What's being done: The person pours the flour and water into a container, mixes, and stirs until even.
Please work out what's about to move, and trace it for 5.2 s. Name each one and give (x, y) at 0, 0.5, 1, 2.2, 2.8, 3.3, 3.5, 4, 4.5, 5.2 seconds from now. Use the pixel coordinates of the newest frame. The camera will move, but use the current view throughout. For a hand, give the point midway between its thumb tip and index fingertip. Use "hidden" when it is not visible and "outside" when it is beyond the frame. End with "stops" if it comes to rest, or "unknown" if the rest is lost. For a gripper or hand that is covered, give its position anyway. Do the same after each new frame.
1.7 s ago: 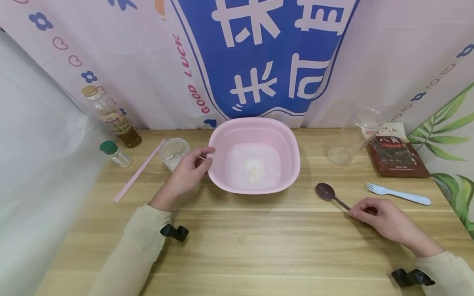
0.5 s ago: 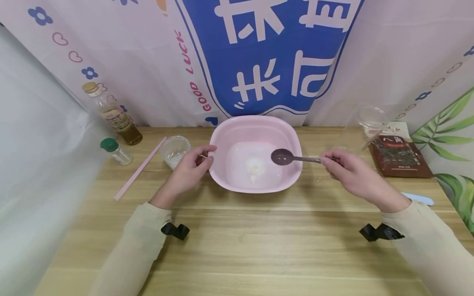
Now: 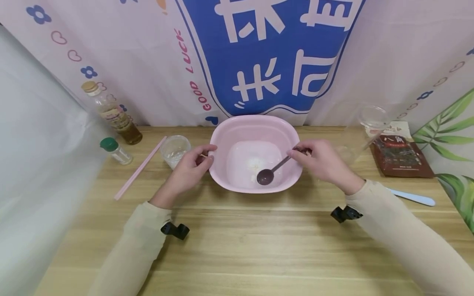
dark brown plastic spoon: (276, 168) (263, 167) (268, 164) (266, 161) (271, 155) (271, 167) (267, 161) (276, 155) (263, 164) (278, 153)
right hand: (283, 155) (268, 157) (274, 156) (274, 153) (278, 149) (276, 157) (274, 153) (283, 149) (270, 157) (283, 147)

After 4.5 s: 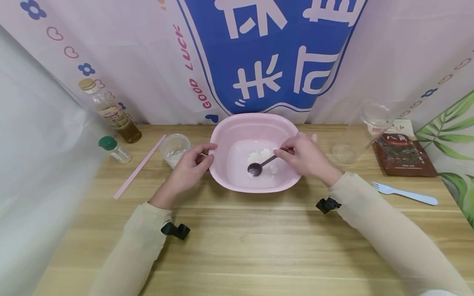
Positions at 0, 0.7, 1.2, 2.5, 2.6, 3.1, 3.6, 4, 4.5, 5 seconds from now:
dark brown plastic spoon: (264, 163) (280, 152) (262, 160) (261, 152) (266, 149) (282, 145) (274, 143) (273, 155) (256, 168) (276, 148)
right hand: (272, 156) (285, 146) (267, 153) (265, 151) (269, 149) (285, 143) (277, 144) (277, 152) (262, 163) (278, 147)

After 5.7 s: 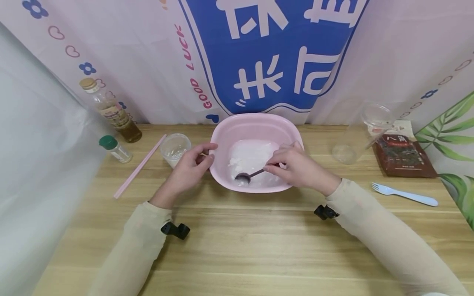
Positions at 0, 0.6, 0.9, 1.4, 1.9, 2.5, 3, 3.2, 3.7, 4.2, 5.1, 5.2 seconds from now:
dark brown plastic spoon: (253, 174) (262, 152) (262, 152) (253, 161) (254, 156) (254, 147) (250, 146) (259, 144) (245, 150) (262, 142) (276, 148) (275, 144)
right hand: (259, 170) (265, 154) (265, 157) (259, 162) (259, 158) (262, 149) (256, 148) (262, 146) (251, 150) (266, 144) (284, 144) (284, 141)

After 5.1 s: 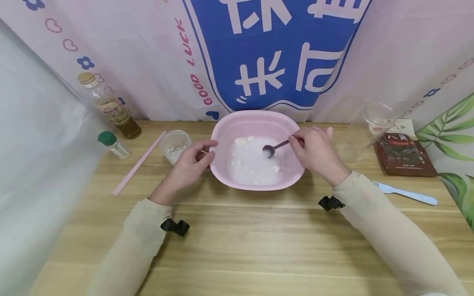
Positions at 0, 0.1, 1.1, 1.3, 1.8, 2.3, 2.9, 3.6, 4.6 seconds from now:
dark brown plastic spoon: (277, 146) (276, 141) (281, 137) (269, 141) (278, 139) (285, 141) (276, 139) (256, 146) (269, 138)
right hand: (285, 142) (285, 139) (285, 137) (277, 139) (283, 138) (290, 140) (279, 138) (263, 148) (275, 142)

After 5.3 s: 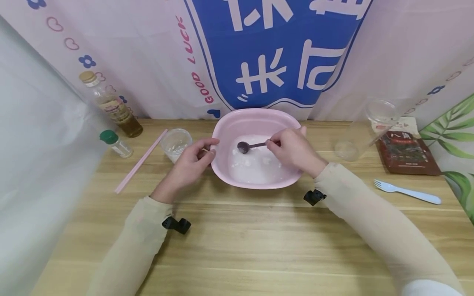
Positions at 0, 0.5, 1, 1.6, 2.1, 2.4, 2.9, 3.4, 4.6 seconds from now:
dark brown plastic spoon: (253, 146) (263, 138) (275, 140) (268, 139) (278, 138) (282, 139) (284, 138) (272, 135) (288, 144)
right hand: (263, 146) (272, 141) (283, 142) (278, 142) (287, 140) (290, 139) (292, 140) (283, 138) (294, 145)

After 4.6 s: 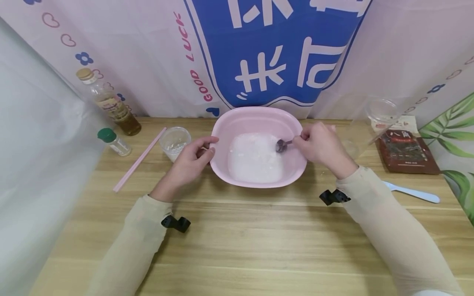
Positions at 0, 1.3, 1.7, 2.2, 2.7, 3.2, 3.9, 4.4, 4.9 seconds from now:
dark brown plastic spoon: (287, 143) (286, 152) (285, 142) (284, 143) (272, 153) (260, 165) (278, 138) (288, 138) (273, 138)
right hand: (294, 144) (291, 153) (293, 146) (290, 148) (281, 158) (270, 161) (290, 132) (294, 133) (281, 135)

